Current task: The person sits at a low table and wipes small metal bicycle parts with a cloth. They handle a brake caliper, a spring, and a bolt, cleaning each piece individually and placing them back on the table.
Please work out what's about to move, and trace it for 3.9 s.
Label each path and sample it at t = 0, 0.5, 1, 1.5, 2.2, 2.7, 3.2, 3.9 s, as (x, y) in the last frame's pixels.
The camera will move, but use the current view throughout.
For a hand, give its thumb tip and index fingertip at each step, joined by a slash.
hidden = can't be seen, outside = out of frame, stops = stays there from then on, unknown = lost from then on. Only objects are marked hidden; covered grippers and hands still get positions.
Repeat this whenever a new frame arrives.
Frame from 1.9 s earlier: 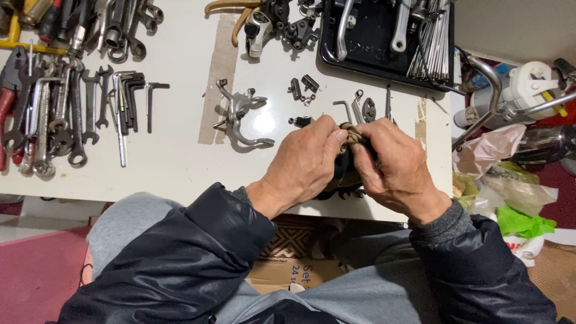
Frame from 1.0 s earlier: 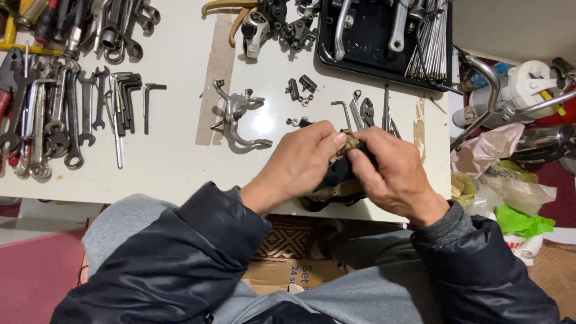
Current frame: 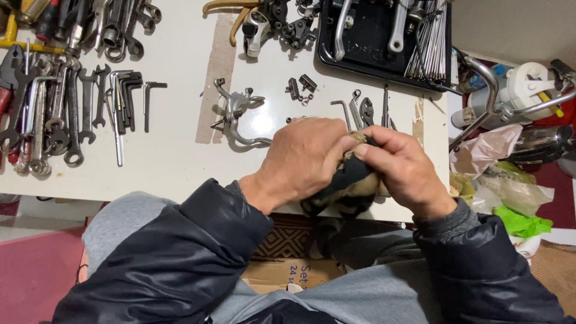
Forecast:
left hand: (350, 135)/(339, 149) (342, 134)/(340, 143) (338, 135)/(335, 156) (344, 138)/(343, 142) (345, 136)/(346, 137) (345, 143)/(339, 162) (354, 144)/(339, 154) (349, 140)/(342, 152)
right hand: (357, 147)/(345, 146) (355, 147)/(346, 146) (356, 142)/(343, 141) (361, 144)/(352, 143) (362, 145)/(355, 135) (355, 160)/(344, 156) (357, 157)/(352, 159) (354, 157)/(348, 161)

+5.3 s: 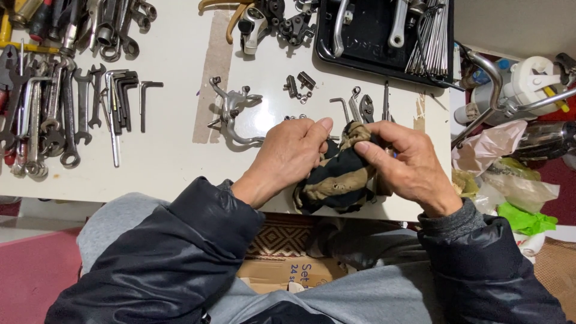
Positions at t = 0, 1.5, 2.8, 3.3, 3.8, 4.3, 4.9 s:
silver brake caliper: (231, 109) (228, 106) (296, 127) (305, 131) (304, 122) (295, 109) (285, 92)
small silver adjuster bolt: (333, 138) (343, 128) (334, 116) (338, 107) stops
left hand: (326, 118)/(324, 151) (226, 84)/(216, 107) (310, 121)/(314, 112) (324, 106)/(319, 114) (320, 105)/(333, 97) (322, 110)/(331, 95) (325, 116)/(323, 95)
right hand: (360, 141)/(353, 134) (343, 131)/(343, 123) (338, 122)/(341, 112) (344, 116)/(348, 105) (343, 117)/(346, 104) (340, 119)/(344, 107) (340, 117)/(342, 119)

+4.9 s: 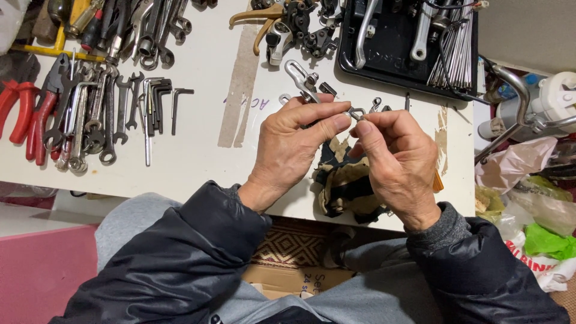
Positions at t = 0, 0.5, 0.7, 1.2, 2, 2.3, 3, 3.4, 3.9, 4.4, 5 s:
right hand: (361, 123)/(363, 125) (362, 127)/(371, 120) (361, 126)/(370, 120) (375, 110)/(357, 145) (370, 118)/(349, 118) (371, 115)/(357, 138) (358, 129)/(363, 119) (373, 116)/(352, 119) (372, 119)/(360, 116) (374, 120)/(353, 130) (379, 121)/(359, 136)

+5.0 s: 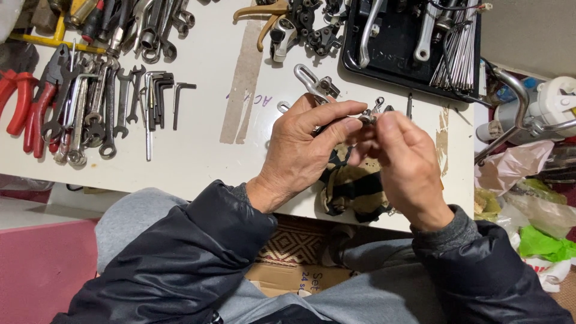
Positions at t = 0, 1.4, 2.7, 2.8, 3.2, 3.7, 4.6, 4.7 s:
left hand: (353, 124)/(359, 104) (355, 127)/(361, 108) (359, 130)/(367, 107) (359, 128)/(368, 108) (361, 130)/(369, 109) stops
right hand: (385, 121)/(364, 135) (382, 118)/(359, 131) (384, 125)/(373, 135) (384, 119)/(362, 140) (384, 130)/(375, 135) (385, 126)/(375, 130) stops

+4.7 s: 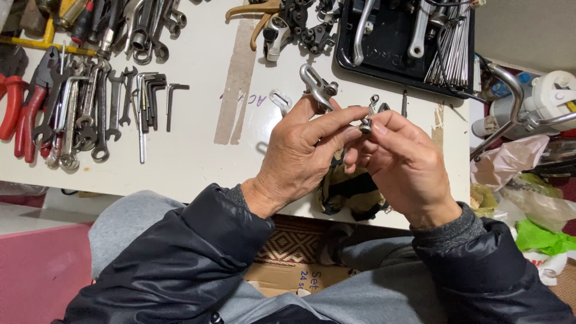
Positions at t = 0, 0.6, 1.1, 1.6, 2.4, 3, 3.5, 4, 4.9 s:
black and tan striped cloth: (350, 187) (350, 187) (350, 187) (350, 187) (371, 169) (374, 181) (369, 152) (367, 170) (395, 153)
silver brake caliper: (321, 97) (321, 97) (321, 97) (316, 93) (331, 99) (340, 110) (332, 125) (336, 133) (324, 135)
small silver adjuster bolt: (366, 123) (367, 123) (366, 122) (359, 110) hidden hidden hidden hidden hidden
left hand: (354, 132)/(362, 108) (355, 131)/(362, 108) (353, 129)/(361, 107) (348, 118)/(352, 94) (358, 126)/(362, 108) (364, 145)/(374, 122) (360, 131)/(354, 95) (358, 138)/(356, 108) (341, 127)/(339, 105)
right hand: (375, 129)/(366, 130) (377, 127)/(366, 129) (376, 124)/(367, 128) (378, 120)/(362, 122) (409, 150)/(398, 140) (392, 127)/(388, 133) (391, 127)/(386, 120) (399, 116)/(400, 124) (448, 105)/(453, 110)

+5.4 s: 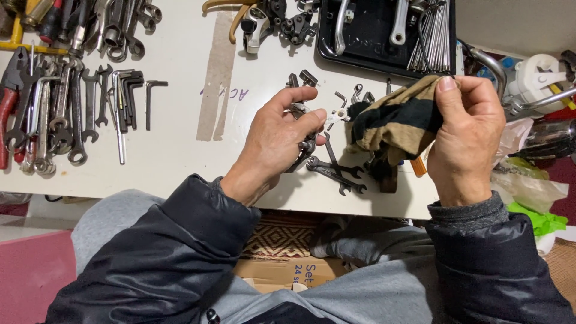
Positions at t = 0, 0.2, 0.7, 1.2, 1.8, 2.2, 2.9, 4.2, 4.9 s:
black and tan striped cloth: (396, 121) (393, 121) (377, 123) (367, 130) (352, 138) (335, 163) (329, 159) (321, 170) (327, 169)
silver brake caliper: (308, 131) (306, 132) (304, 130) (304, 130) (309, 129) (308, 129) (303, 134) (304, 118) (319, 157)
left hand: (323, 113)/(319, 94) (321, 111)/(316, 98) (319, 111)/(315, 94) (322, 113)/(319, 94) (325, 116)/(322, 95) (323, 124)/(318, 101) (319, 113)/(315, 100) (320, 112)/(315, 92) (332, 141)/(338, 129)
right hand: (444, 80)/(447, 86) (438, 82)/(442, 84) (413, 92)/(414, 87) (397, 98)/(394, 93) (371, 112)/(369, 102) (346, 122)/(344, 119) (348, 124)/(347, 114) (354, 125)/(358, 108) (366, 126)/(373, 114)

